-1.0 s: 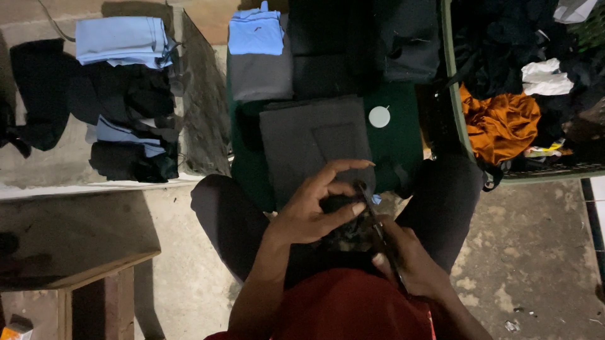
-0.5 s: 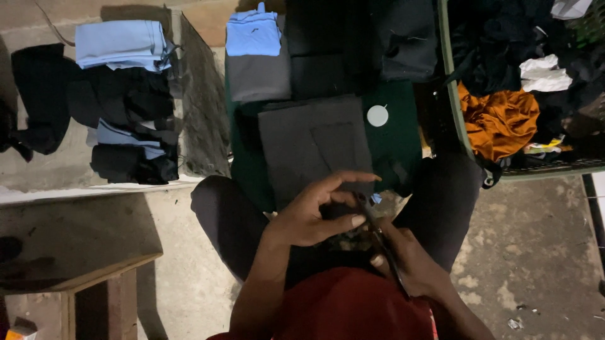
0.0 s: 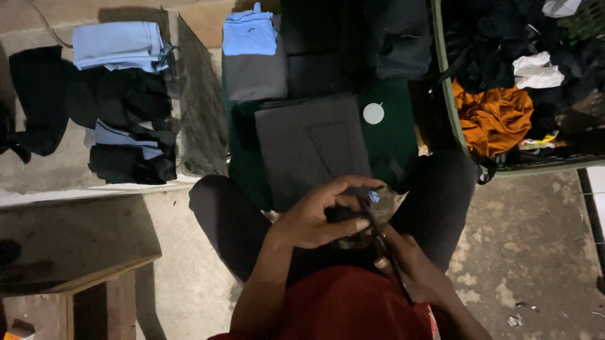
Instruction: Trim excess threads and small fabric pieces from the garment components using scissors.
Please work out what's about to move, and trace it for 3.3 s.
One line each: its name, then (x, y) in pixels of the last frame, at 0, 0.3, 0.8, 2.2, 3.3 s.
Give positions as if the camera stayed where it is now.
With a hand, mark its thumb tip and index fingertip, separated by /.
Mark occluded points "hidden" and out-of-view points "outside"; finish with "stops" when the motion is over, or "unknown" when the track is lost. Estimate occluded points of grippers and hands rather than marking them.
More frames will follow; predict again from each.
black-handled scissors: (385, 246) (383, 245) (399, 219) (389, 142) (389, 142)
dark grey fabric strip: (346, 213) (345, 213) (341, 210) (318, 227) (342, 153)
left hand: (364, 224)/(377, 186) (365, 224)/(377, 185) (360, 220)/(371, 176) (325, 235)/(309, 231) (332, 93)/(331, 89)
right hand: (378, 257)/(364, 231) (371, 254)/(360, 236) (396, 233)/(381, 223) (357, 188)/(349, 162) (341, 192)/(353, 200)

